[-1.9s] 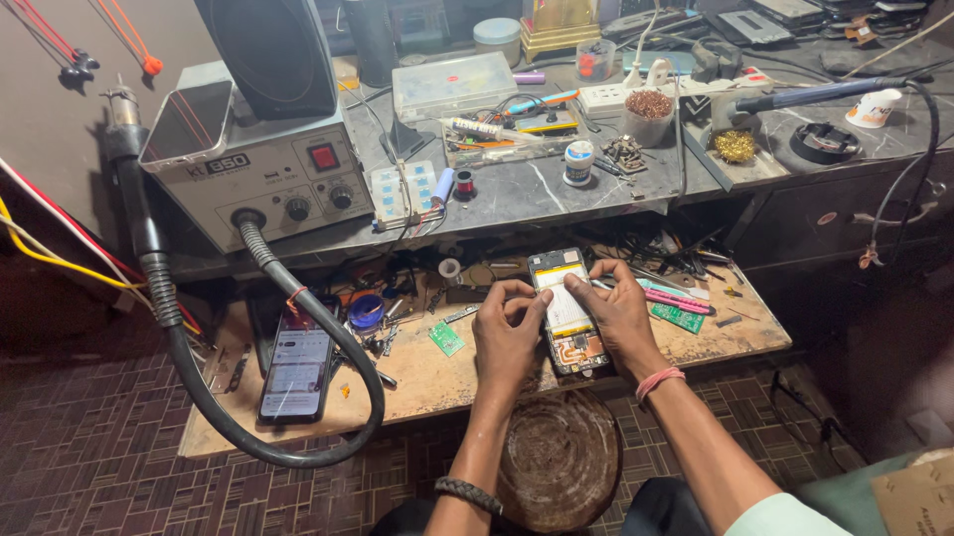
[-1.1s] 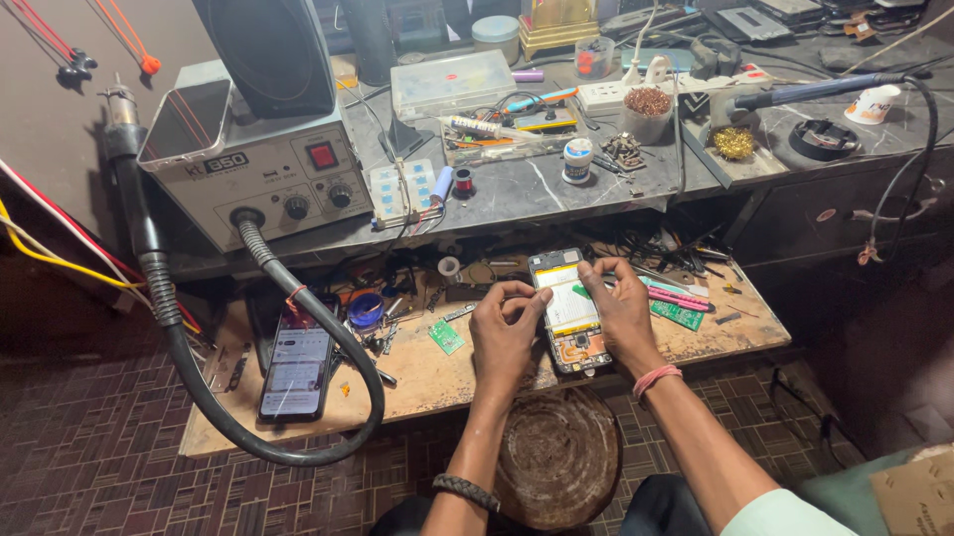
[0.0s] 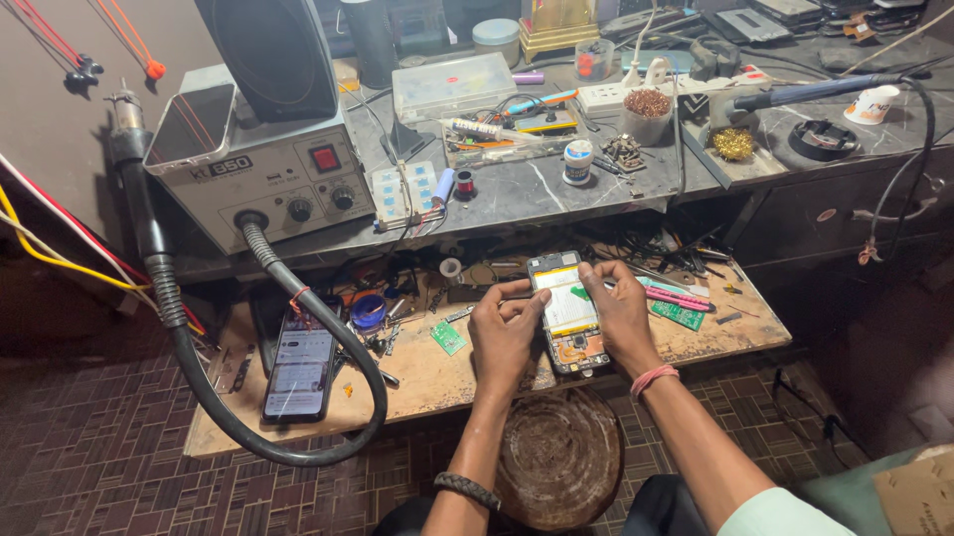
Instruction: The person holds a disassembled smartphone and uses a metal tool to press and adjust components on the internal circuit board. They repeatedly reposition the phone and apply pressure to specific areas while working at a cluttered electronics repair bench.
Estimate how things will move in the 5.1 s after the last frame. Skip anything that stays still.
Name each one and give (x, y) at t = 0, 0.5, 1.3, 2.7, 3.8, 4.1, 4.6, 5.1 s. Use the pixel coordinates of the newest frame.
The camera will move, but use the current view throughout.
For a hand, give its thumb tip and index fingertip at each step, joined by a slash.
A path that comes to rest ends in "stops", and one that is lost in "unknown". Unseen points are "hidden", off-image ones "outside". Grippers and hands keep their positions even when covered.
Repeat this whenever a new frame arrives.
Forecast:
disassembled smartphone: (568, 311) (570, 299) (552, 283) (563, 297) (595, 289) (595, 287) (585, 294) (570, 301)
left hand: (546, 295)/(533, 286) (552, 297)/(535, 277) (527, 296)/(507, 272) (504, 283)/(518, 290) (490, 280)/(480, 285) (484, 281)/(483, 285) (488, 283)/(479, 285) (505, 273)/(489, 276)
right hand: (583, 269)/(587, 277) (586, 271)/(593, 266) (600, 271)/(592, 267) (587, 292)/(581, 274) (634, 263)/(602, 263) (627, 265)/(598, 263) (602, 272)/(590, 273) (581, 284)/(573, 284)

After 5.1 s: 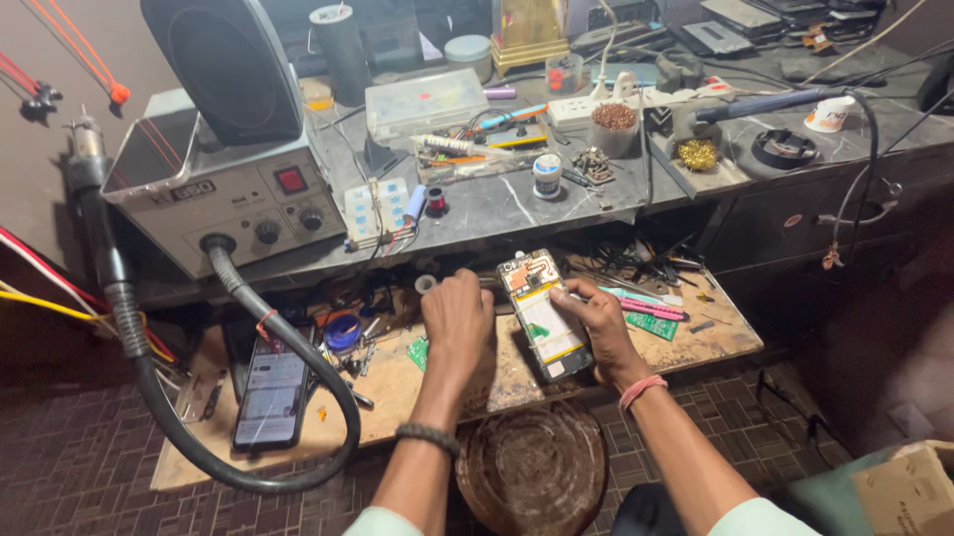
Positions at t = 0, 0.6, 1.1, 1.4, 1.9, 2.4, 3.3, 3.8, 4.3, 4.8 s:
disassembled smartphone: (547, 314) (549, 321) (544, 327) (545, 325) (543, 332) (546, 330) (537, 331) (537, 337) (535, 342) (535, 346)
left hand: (483, 288)/(468, 291) (516, 293)/(524, 288) (503, 295)/(516, 294) (499, 301)/(515, 295) (509, 298)/(526, 302) (516, 302)/(528, 287) (520, 291)/(533, 295) (523, 292)/(533, 295) (526, 297)/(536, 296) (530, 301)/(538, 306)
right hand: (557, 297)/(550, 297) (561, 288)/(550, 297) (554, 296)/(541, 304) (558, 292)/(546, 301) (551, 299)/(540, 308) (554, 297)/(543, 304) (545, 303)/(537, 310) (561, 298)/(549, 286) (548, 273)/(543, 274) (544, 274)/(539, 273)

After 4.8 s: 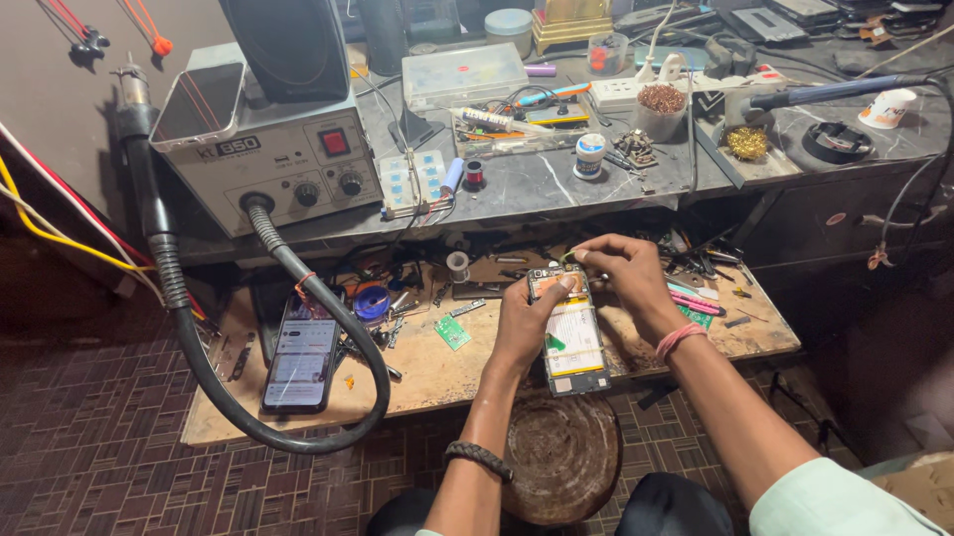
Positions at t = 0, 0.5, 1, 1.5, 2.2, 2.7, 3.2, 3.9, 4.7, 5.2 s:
disassembled smartphone: (568, 329) (566, 323) (560, 323) (541, 314) (537, 308) (536, 308) (535, 307) (546, 299) (574, 288) (563, 301)
left hand: (567, 283)/(573, 289) (560, 277)/(557, 267) (552, 275)/(548, 271) (525, 267)/(523, 267) (510, 270)/(508, 270) (504, 267)/(503, 262) (503, 268)/(501, 262) (533, 265)/(525, 266) (531, 263)/(545, 267) (490, 276)/(493, 274)
right hand: (582, 257)/(576, 255) (568, 263)/(563, 258) (563, 266)/(560, 258) (573, 305)/(571, 300) (593, 359)/(602, 350) (585, 352)/(598, 343) (594, 356)/(600, 349) (555, 345)/(576, 278) (575, 335)/(587, 271) (564, 340)/(580, 284)

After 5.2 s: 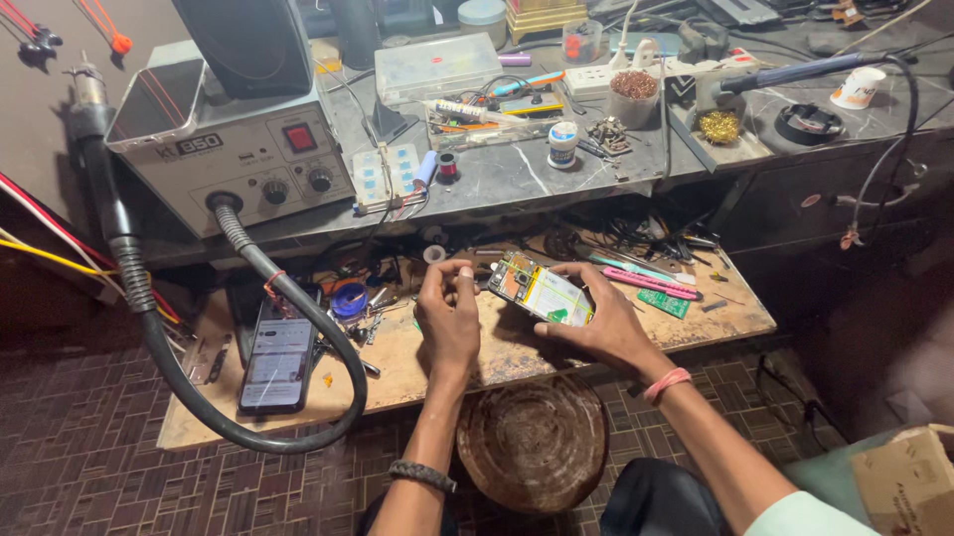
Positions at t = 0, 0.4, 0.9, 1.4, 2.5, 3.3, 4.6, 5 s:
disassembled smartphone: (540, 292) (554, 279) (546, 287) (529, 321) stops
slim silver metal tool: hidden hidden hidden hidden (587, 277) (595, 254) (629, 265) (632, 260)
left hand: (465, 269)/(468, 267) (546, 350)/(540, 346) (545, 345)/(536, 329) (513, 293)/(507, 277) (502, 288)/(511, 277) (500, 279)/(504, 270) (562, 272)/(544, 246) (565, 269)/(539, 244)
right hand: (541, 330)/(556, 274) (558, 314)/(559, 272) (548, 323)/(561, 270) (546, 361)/(527, 295) (610, 274)/(613, 263) (602, 272)/(605, 259) (637, 256)/(599, 261) (634, 260)/(605, 257)

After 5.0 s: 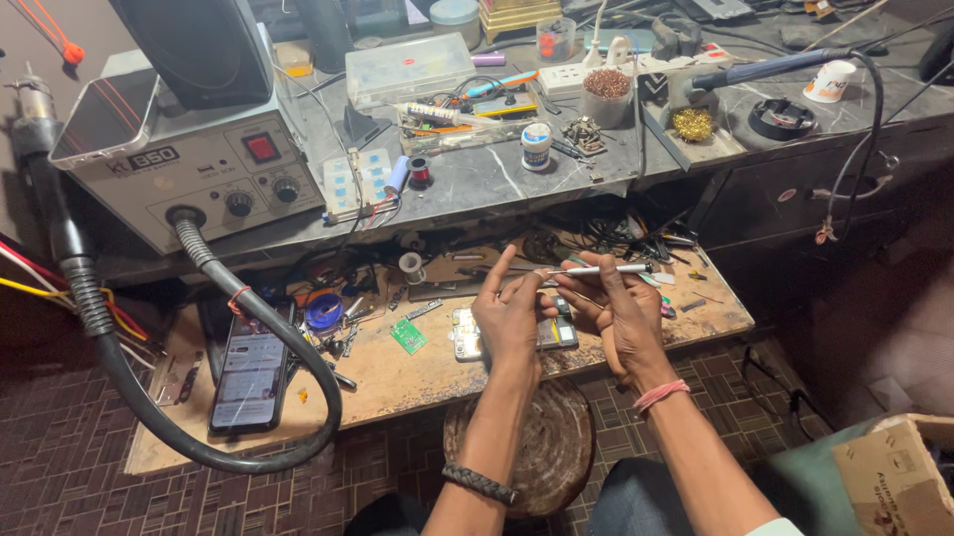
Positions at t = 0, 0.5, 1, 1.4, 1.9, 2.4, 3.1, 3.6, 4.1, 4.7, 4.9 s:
slim silver metal tool: (601, 270) (602, 271) (601, 271) (604, 270) (607, 271) (595, 274) (605, 271) (609, 292) (600, 301) stops
left hand: (542, 273)/(516, 247) (544, 273)/(517, 246) (546, 276)/(522, 249) (551, 275)/(526, 250) (550, 276)/(536, 254) (551, 285)/(551, 271) (555, 337)/(549, 272) (548, 343)/(542, 308) stops
right hand: (611, 261)/(583, 258) (611, 261)/(584, 264) (603, 264)/(581, 267) (610, 260)/(588, 261) (617, 259)/(594, 269) (569, 287)/(567, 294) (572, 278)/(576, 287) (581, 317)/(586, 322) (578, 327)/(583, 322) (578, 326)/(582, 329) (576, 324)/(583, 331)

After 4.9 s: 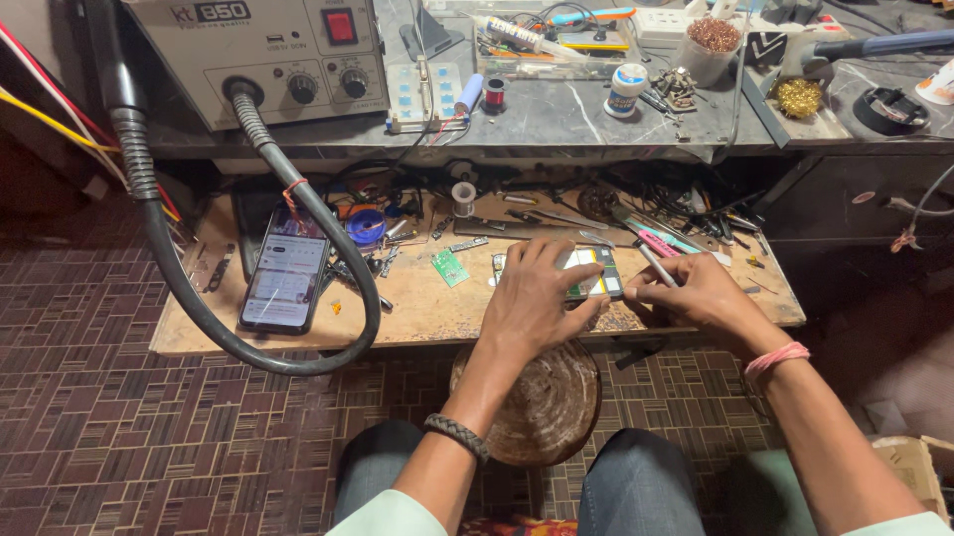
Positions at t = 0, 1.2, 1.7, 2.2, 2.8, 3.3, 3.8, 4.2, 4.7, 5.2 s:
left hand: (601, 302)/(598, 270) (601, 300)/(595, 270) (601, 299)/(595, 265) (602, 300)/(593, 267) (603, 300)/(594, 268) (602, 299)/(593, 266) (601, 299)/(594, 265) (602, 300)/(594, 266) (603, 299)/(603, 278) (619, 299)/(611, 291)
right hand: (629, 293)/(633, 301) (625, 286)/(623, 287) (633, 292)/(633, 292) (628, 290)/(629, 288) (629, 290)/(628, 293) (626, 287)/(629, 292) (626, 288)/(631, 293) (630, 292)/(632, 294) (634, 287)/(633, 290) (656, 260)/(640, 281)

